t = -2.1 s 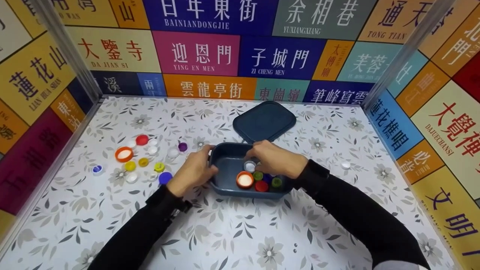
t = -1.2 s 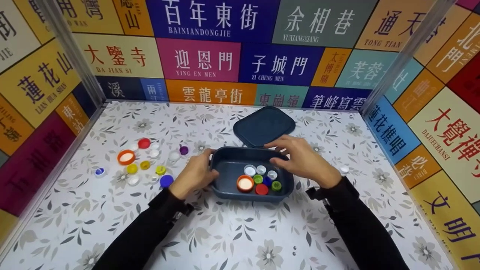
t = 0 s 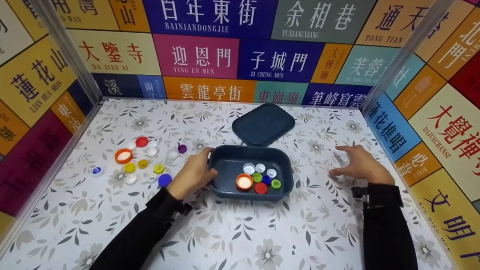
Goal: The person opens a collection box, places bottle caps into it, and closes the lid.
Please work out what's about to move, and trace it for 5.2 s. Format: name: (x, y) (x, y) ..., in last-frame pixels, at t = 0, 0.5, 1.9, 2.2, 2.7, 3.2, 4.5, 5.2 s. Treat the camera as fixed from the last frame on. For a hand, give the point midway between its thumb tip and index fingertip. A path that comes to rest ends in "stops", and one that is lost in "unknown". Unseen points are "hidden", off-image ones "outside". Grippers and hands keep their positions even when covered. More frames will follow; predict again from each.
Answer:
white bottle cap: hidden (344, 166) (288, 159) (275, 172) (272, 183) stops
left hand: (218, 157) (219, 157) (218, 157) (219, 157) (218, 157) (219, 157) (219, 156) (197, 144)
right hand: (336, 157) (343, 163) (289, 159) (275, 171) (273, 181) (272, 171) (288, 160) (289, 160)

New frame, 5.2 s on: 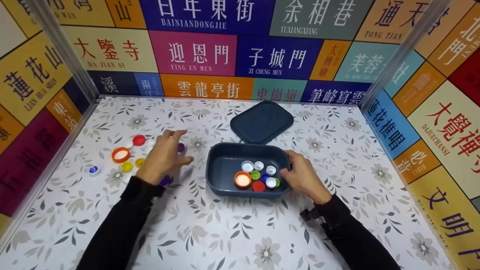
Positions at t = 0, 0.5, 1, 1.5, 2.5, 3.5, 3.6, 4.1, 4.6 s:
translucent bottle cap: hidden hidden hidden (175, 150) (224, 163) (228, 172) stops
left hand: (195, 142) (184, 151) (177, 151) (181, 147) (231, 161) (237, 164) (237, 161) (228, 143) (212, 135)

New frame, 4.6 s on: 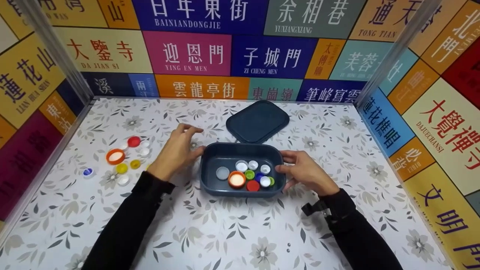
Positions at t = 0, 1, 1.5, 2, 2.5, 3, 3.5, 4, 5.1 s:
purple bottle cap: (176, 148) (179, 147) (184, 145) (220, 159) (226, 166) stops
left hand: (207, 135) (188, 146) (194, 144) (228, 156) (231, 165) (233, 164) (228, 157) (210, 141) (124, 147)

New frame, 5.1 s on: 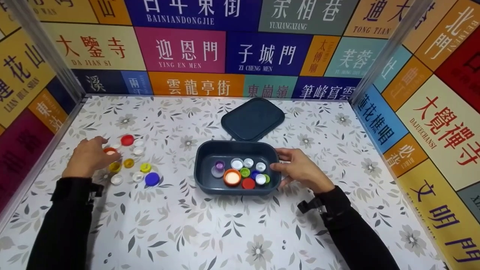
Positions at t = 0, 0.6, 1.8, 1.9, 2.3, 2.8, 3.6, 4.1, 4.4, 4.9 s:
large orange cap with white liner: (109, 154) (110, 153) (162, 143) (171, 144) (210, 164) (215, 172) (211, 182) stops
left hand: (117, 146) (116, 154) (171, 138) (180, 141) (217, 159) (224, 168) (226, 156) (213, 137) (189, 129) (153, 128)

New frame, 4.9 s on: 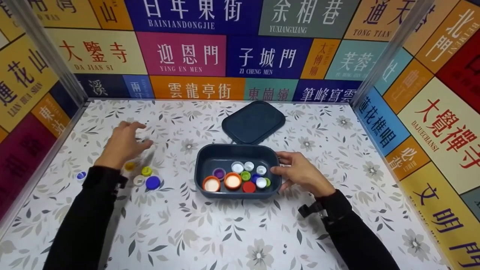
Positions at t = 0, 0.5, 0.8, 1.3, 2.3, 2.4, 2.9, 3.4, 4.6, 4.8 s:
small white bottle cap: (118, 148) (118, 148) (118, 148) (121, 147) (159, 141) (170, 143) (213, 160) (218, 165) stops
left hand: (154, 132) (131, 136) (128, 142) (128, 148) (169, 140) (180, 141) (221, 159) (225, 165) (212, 144) (195, 138)

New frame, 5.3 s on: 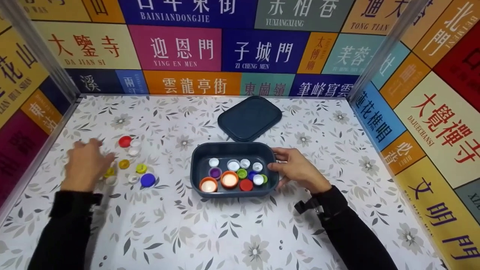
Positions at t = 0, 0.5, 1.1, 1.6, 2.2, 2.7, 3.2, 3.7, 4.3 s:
blue and white bottle cap: hidden hidden hidden (117, 149) (168, 142) (213, 153) (220, 162) stops

